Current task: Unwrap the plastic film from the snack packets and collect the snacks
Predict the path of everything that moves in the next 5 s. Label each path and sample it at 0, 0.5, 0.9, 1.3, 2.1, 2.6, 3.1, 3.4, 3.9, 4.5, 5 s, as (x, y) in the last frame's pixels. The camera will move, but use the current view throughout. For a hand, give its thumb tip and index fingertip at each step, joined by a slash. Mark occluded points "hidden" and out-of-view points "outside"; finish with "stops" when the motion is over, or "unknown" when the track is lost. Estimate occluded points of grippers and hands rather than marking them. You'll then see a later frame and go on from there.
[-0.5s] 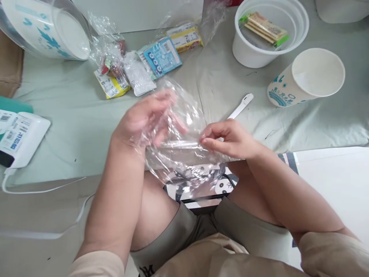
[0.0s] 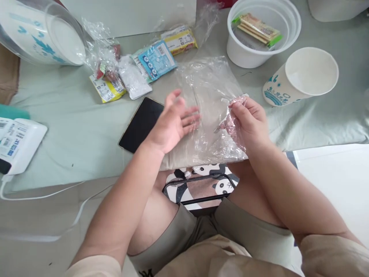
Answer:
clear plastic film: (210, 108) (214, 100) (202, 114) (201, 122) (200, 125) (204, 120) (205, 105) (197, 100) (197, 110) (208, 122) (199, 122)
left hand: (183, 93)/(179, 93) (204, 107)/(198, 98) (199, 117)/(181, 79) (191, 112)/(183, 99) (194, 120)/(187, 119) (194, 118)/(186, 99) (193, 111)/(190, 110) (190, 105)/(184, 108) (188, 107)/(181, 111) (194, 120)/(194, 110) (191, 119)/(185, 95)
right hand: (231, 101)/(229, 110) (253, 108)/(240, 115) (236, 105)/(234, 98) (227, 113)/(225, 106) (215, 125)/(225, 116) (214, 118)/(219, 115) (231, 107)/(236, 100) (212, 118)/(222, 105) (227, 108)/(233, 98) (228, 115)/(222, 115) (208, 132)/(209, 113)

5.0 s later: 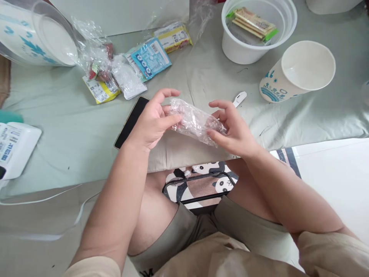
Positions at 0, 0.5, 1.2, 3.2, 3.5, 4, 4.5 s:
clear plastic film: (195, 122) (198, 123) (197, 116) hidden (298, 81) stops
left hand: (187, 118)/(179, 94) (190, 113)/(181, 97) (204, 121)/(192, 97) (288, 92)/(319, 77) (339, 33)/(352, 42) (189, 99)/(195, 102) (148, 99)/(142, 95)
right hand: (204, 131)/(205, 112) (203, 139)/(206, 140) (205, 110)/(211, 97) outside outside (233, 84)/(238, 79) (162, 80)/(135, 54)

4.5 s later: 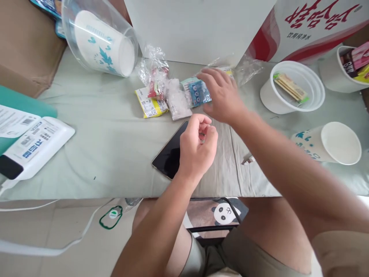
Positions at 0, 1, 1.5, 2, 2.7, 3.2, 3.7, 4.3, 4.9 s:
clear plastic film: (195, 92) (223, 128) (219, 125) (220, 118) (223, 116) hidden hidden (241, 141) (218, 112)
blue and green snack packets: (197, 92) (224, 128) (225, 125) (224, 119) (228, 119) hidden hidden (251, 156) (231, 126)
white utility knife: (248, 159) (248, 159) (259, 146) (279, 138) (251, 147) (247, 149) (264, 134) (278, 140) (301, 151)
left hand: (211, 129)/(212, 127) (249, 128)/(233, 122) (250, 123)/(241, 130) (246, 133)/(232, 127) (250, 133)/(234, 130) unknown
right hand: (208, 108)/(196, 84) (265, 150)/(264, 136) (266, 150)/(259, 146) (277, 143)/(273, 144) (248, 153)/(242, 159) (245, 158)/(240, 163) (262, 139)/(264, 129) (289, 134)/(288, 132) (255, 165)/(250, 170)

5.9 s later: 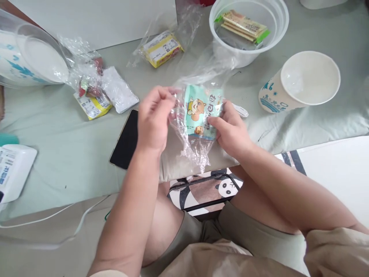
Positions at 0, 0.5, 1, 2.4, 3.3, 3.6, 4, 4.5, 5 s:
clear plastic film: (196, 108) (148, 102) (130, 101) (156, 133) (178, 115) (177, 115) (168, 113) (176, 107) (192, 100)
blue and green snack packets: (203, 112) (197, 132) (211, 112) (234, 31) stops
left hand: (174, 98)/(170, 107) (101, 67)/(109, 78) (88, 76)/(82, 86) (129, 89)/(126, 99) (134, 86)/(144, 100) (116, 91)/(126, 99) (124, 92)/(130, 98) (103, 93)/(110, 102) (174, 133)/(179, 132)
right hand: (206, 116)/(209, 106) (199, 120)/(191, 116) (207, 114)/(218, 94) (194, 115)/(198, 114) (208, 107)/(209, 114) (231, 89)/(230, 102) (220, 110)/(196, 110) (230, 96)/(218, 106) (242, 83)/(226, 100)

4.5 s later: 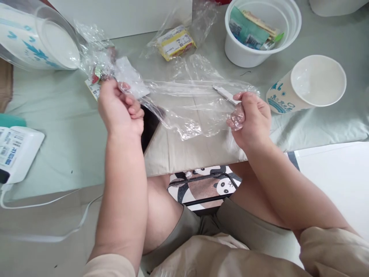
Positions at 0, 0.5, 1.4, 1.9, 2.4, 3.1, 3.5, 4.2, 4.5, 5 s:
clear plastic film: (187, 99) (204, 93) (208, 109) (199, 107) (194, 103) (188, 106) (189, 116) (200, 90) (196, 110) (204, 107)
left hand: (119, 79)/(125, 89) (185, 123)/(190, 123) (174, 122)/(170, 116) (147, 103)/(156, 114) unknown
right hand: (242, 91)/(228, 102) (254, 80)/(235, 96) (248, 90)/(245, 98) (253, 92)/(255, 87) (240, 100)/(244, 91) (200, 127)/(199, 127) (216, 125)/(215, 131) (226, 105)/(226, 116) (215, 113)/(213, 118) (222, 115)/(214, 113)

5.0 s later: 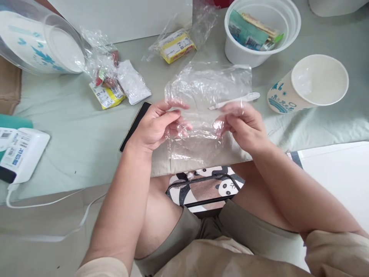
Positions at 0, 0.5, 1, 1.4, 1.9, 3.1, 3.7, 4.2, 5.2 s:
clear plastic film: (205, 108) (198, 134) (198, 129) (204, 112) (206, 115) (206, 120) (217, 112) outside hidden
left hand: (182, 113)/(187, 110) (183, 114)/(192, 116) (186, 118)/(184, 108) (181, 97)/(183, 98) (191, 113)/(192, 108) (171, 100)/(168, 91) (216, 119)/(213, 102) (221, 108)/(216, 105) (289, 90)/(310, 71)
right hand: (223, 115)/(215, 113) (217, 140)/(202, 142) (212, 121)/(215, 106) (223, 108)/(229, 113) (218, 115)/(219, 113) (218, 134)/(220, 138) (214, 120)/(222, 101) outside (365, 46)/outside

